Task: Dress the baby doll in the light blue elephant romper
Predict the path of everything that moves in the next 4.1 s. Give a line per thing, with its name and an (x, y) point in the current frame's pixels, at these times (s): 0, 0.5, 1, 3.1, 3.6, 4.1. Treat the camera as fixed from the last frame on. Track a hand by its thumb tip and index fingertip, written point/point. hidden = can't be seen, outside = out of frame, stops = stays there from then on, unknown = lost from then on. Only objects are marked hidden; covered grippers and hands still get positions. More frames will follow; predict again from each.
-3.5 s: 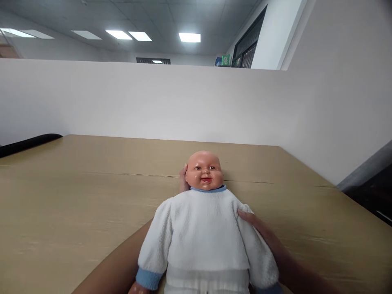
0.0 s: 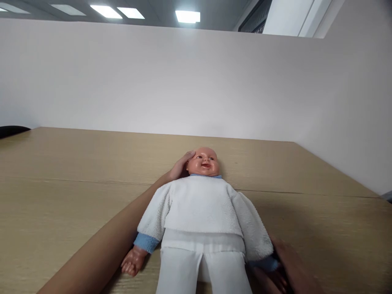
left hand: (196, 151)/(206, 155) (195, 151)/(206, 157) (186, 155)/(194, 155) unknown

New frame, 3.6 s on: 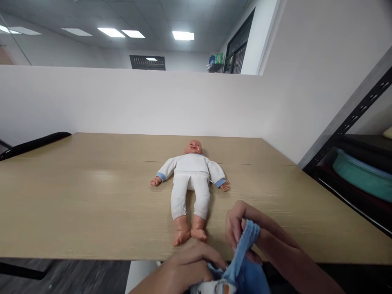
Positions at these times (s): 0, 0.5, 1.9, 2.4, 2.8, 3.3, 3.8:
light blue elephant romper: (236, 276) (203, 234) (198, 171) (191, 167) (196, 170) (193, 178) (189, 207)
left hand: (217, 287)/(217, 284) (200, 228)/(202, 210) (187, 172)/(197, 171) (181, 167)/(182, 169) (173, 182)/(182, 177) (180, 180)/(187, 184) (186, 205)/(185, 200)
right hand: (241, 221)/(238, 246) (228, 248)/(228, 229) (207, 187)/(199, 186) unknown

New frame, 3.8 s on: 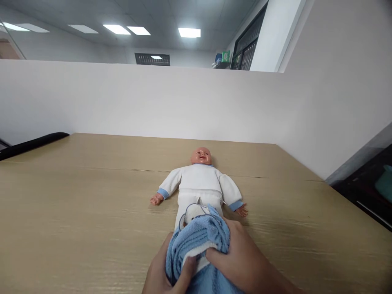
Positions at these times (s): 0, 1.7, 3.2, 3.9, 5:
light blue elephant romper: (200, 248) (192, 257) (209, 236) (216, 235) (220, 232)
left hand: (197, 251)/(194, 234) (178, 265)/(185, 254) (209, 228)/(199, 212) (213, 230)/(211, 224) (220, 221)/(221, 217)
right hand: (210, 249)/(204, 235) (199, 261)/(195, 240) (221, 224)/(222, 213) (229, 220)/(220, 217) (236, 220)/(216, 209)

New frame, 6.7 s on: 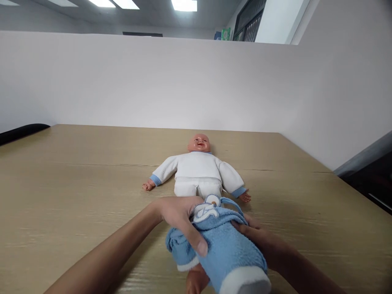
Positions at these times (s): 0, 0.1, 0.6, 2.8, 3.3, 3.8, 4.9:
light blue elephant romper: (219, 243) (219, 244) (216, 242) (212, 271) (210, 264) (211, 260) (199, 243)
left hand: (194, 265)/(214, 243) (196, 266)/(216, 246) (205, 248)/(207, 241) (202, 275)/(207, 237) (203, 272)/(219, 225) (197, 275)/(216, 229) (177, 243)/(177, 224)
right hand: (231, 223)/(215, 224) (230, 228)/(213, 226) (251, 254)/(220, 250) unknown

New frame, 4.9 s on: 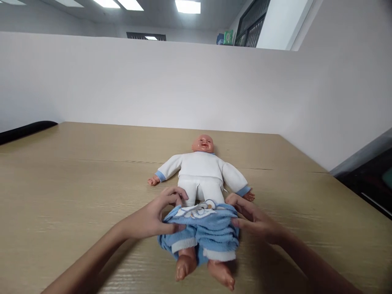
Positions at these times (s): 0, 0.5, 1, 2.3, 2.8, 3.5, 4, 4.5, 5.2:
light blue elephant romper: (202, 230) (203, 224) (205, 225) (203, 218) (203, 217) (201, 209) (201, 208) stops
left hand: (183, 229)/(182, 214) (181, 197)/(179, 193) (183, 199)/(188, 193) (185, 188)/(182, 188) (181, 183)/(179, 192) (182, 173)/(179, 182) (181, 177)/(183, 181) (178, 194)/(181, 186) (179, 178)/(178, 180)
right hand: (232, 220)/(230, 217) (223, 199)/(220, 199) (226, 198)/(221, 198) (220, 191)/(222, 195) (227, 186)/(224, 188) (222, 182)/(221, 186) (228, 179)/(221, 180) unknown

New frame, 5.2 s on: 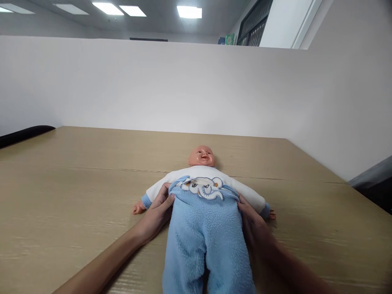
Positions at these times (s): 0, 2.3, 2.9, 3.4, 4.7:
left hand: (178, 193)/(177, 193) (175, 183)/(176, 190) (170, 184)/(172, 184) (170, 185)/(172, 185) unknown
right hand: (235, 201)/(226, 191) (232, 191)/(234, 199) (184, 165)/(187, 165) (158, 169)/(164, 168) (175, 179)/(186, 185)

